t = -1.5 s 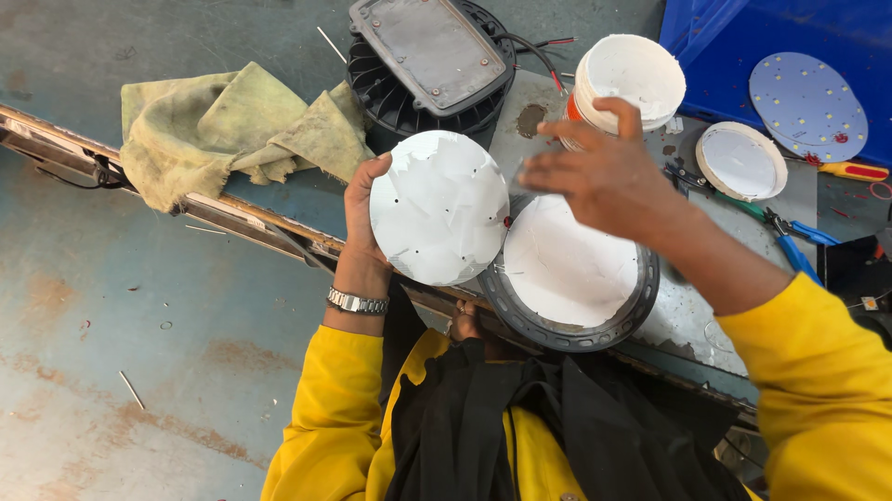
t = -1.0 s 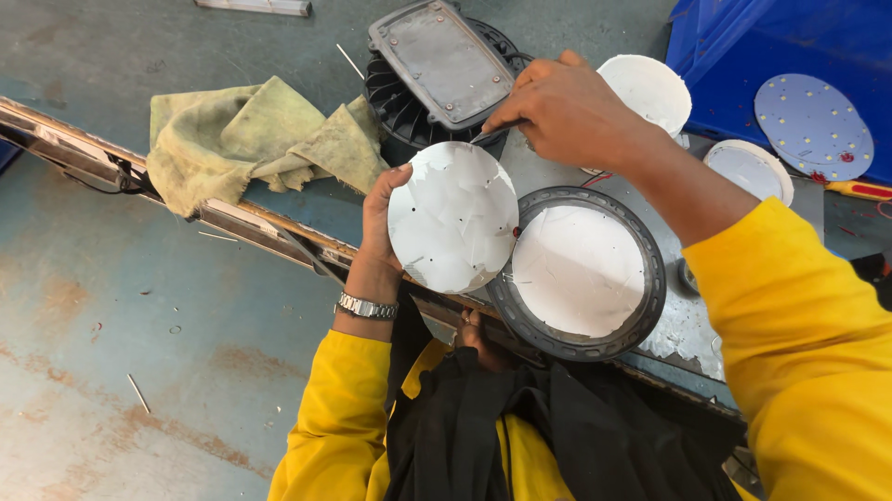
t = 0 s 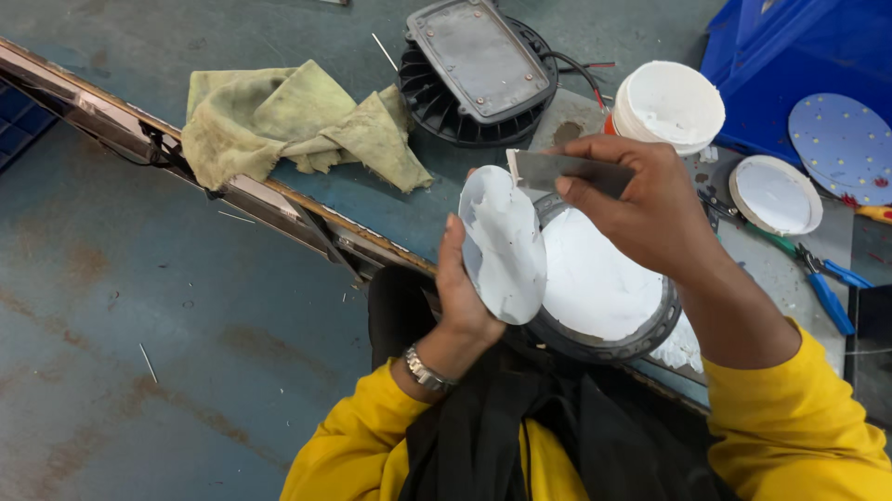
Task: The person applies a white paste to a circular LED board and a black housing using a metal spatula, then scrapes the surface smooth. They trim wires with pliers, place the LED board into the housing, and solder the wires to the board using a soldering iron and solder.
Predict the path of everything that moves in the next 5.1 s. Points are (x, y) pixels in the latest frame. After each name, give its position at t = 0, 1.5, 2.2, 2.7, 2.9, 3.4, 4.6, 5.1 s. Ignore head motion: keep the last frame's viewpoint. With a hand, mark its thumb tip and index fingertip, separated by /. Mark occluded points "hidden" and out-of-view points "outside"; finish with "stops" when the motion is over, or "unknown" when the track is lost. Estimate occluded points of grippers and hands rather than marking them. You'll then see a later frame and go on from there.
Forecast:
round LED board: (502, 245) (514, 257) (600, 245) (613, 257) (606, 266) (590, 278) (590, 276) (572, 243)
black round lamp housing with white paste: (599, 278) (599, 278) (599, 278) (599, 278) (599, 278) (599, 278) (590, 273) (571, 239)
flat metal spatula: (564, 171) (556, 335) (790, 341) (832, 362) (830, 360) (825, 354) (663, 280) (634, 248)
left hand: (449, 219)/(487, 177) (483, 270)/(526, 246) (584, 263)/(550, 160) (696, 244)/(672, 199) (681, 270)/(669, 221) (640, 296)/(657, 264) (548, 331)/(538, 292) (533, 285)/(507, 237)
right hand: (560, 184)/(552, 157) (563, 362)/(552, 305) (781, 345)/(799, 313) (822, 360)/(840, 343) (822, 365)/(839, 347) (820, 359)/(834, 341) (681, 309)/(682, 260) (654, 271)/(646, 227)

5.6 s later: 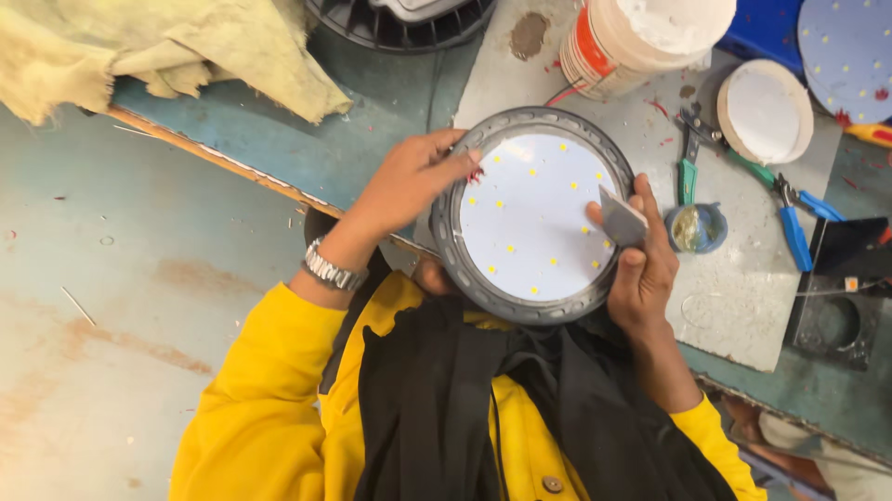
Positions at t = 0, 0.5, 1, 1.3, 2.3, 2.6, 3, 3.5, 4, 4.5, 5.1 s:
round LED board: (538, 216) (543, 247) stops
black round lamp housing with white paste: (535, 216) (542, 242) stops
flat metal spatula: (620, 217) (626, 262) (622, 263) (618, 263) (624, 256) (625, 257) (627, 261) (622, 260) (621, 260) (620, 264) (633, 265)
left hand: (479, 158)/(482, 150) (490, 197)/(488, 174) (486, 198)/(482, 167) (483, 200)/(480, 174) (487, 190)/(483, 170) (487, 192)/(487, 169) (484, 196)/(484, 175) (481, 196)/(482, 173) (484, 197)/(482, 177) stops
right hand: (632, 250)/(620, 197) (637, 295)/(611, 245) (633, 290)/(604, 245) (627, 292)/(618, 240) (632, 280)/(608, 238) (633, 285)/(608, 240) (637, 287)/(603, 242) (629, 286)/(611, 238) (626, 285)/(615, 238) (626, 283)/(617, 237) (633, 289)/(620, 235)

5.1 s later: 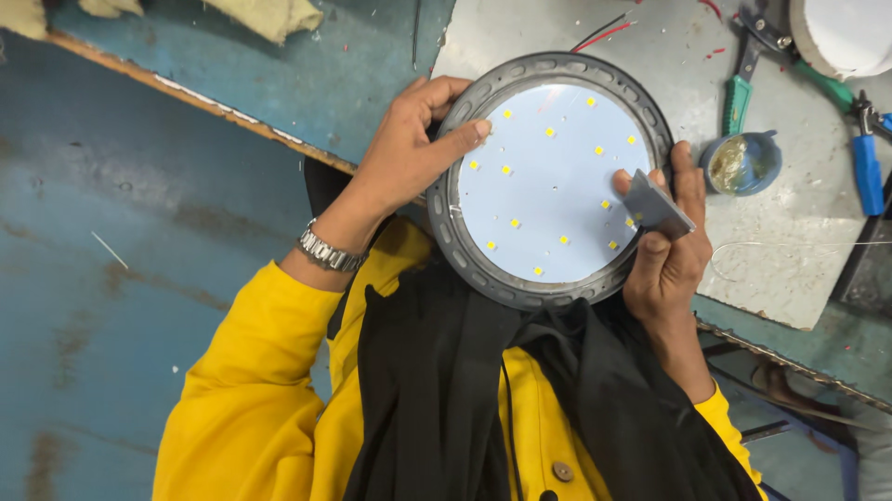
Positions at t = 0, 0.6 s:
round LED board: (552, 182) (530, 187)
black round lamp housing with white paste: (551, 181) (529, 187)
flat metal spatula: (656, 206) (701, 226)
left hand: (489, 131)/(489, 100) (440, 107)/(450, 83)
right hand: (653, 234)/(644, 170) (675, 260)/(654, 211)

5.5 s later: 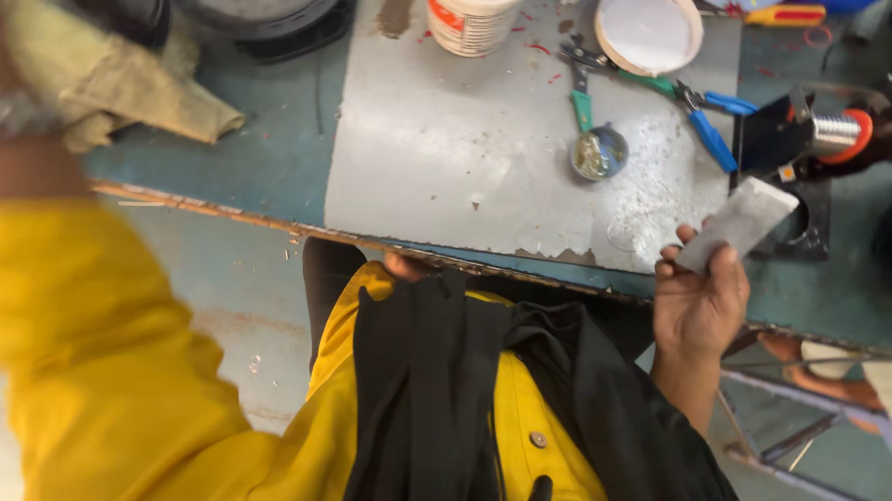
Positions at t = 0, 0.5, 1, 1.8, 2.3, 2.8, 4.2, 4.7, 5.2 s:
flat metal spatula: (736, 225) (701, 116) (707, 114) (679, 85) (665, 105) stops
black round finned lamp housing with bare metal face: hidden (370, 197) (433, 200) (457, 201) (463, 201) (468, 201) (426, 211) (426, 211) (437, 210)
blue-handled cutting pliers: (711, 120) (711, 120) (711, 120) (711, 120) (711, 120) (711, 120) hidden hidden (784, 11)
right hand: (736, 255)/(711, 233) (710, 117)/(730, 95) (716, 134)/(729, 114) (699, 102)/(701, 82) (701, 130)/(724, 102) (527, 210)/(519, 163) unknown

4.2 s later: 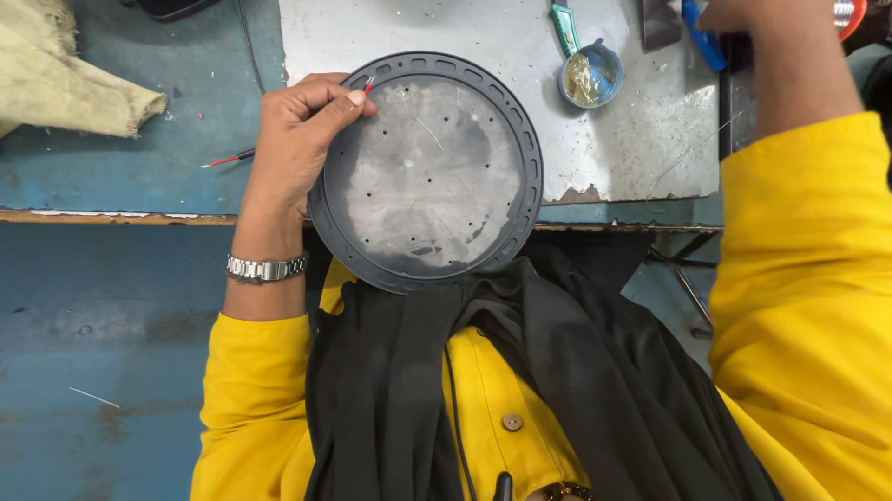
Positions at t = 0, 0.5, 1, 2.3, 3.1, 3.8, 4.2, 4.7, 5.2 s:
black round finned lamp housing with bare metal face: (425, 173) (425, 173) (436, 169) (448, 162) stops
blue-handled cutting pliers: hidden hidden outside (477, 40) (472, 35) (472, 34) (477, 25) (480, 26) (477, 38)
left hand: (358, 100)/(367, 110) (357, 100)/(366, 111) (382, 93)/(387, 102) (387, 64)/(397, 60) (391, 61)/(401, 59) (389, 60)/(396, 60) (376, 57)/(386, 64) (393, 64)/(401, 69) (404, 65)/(413, 67)

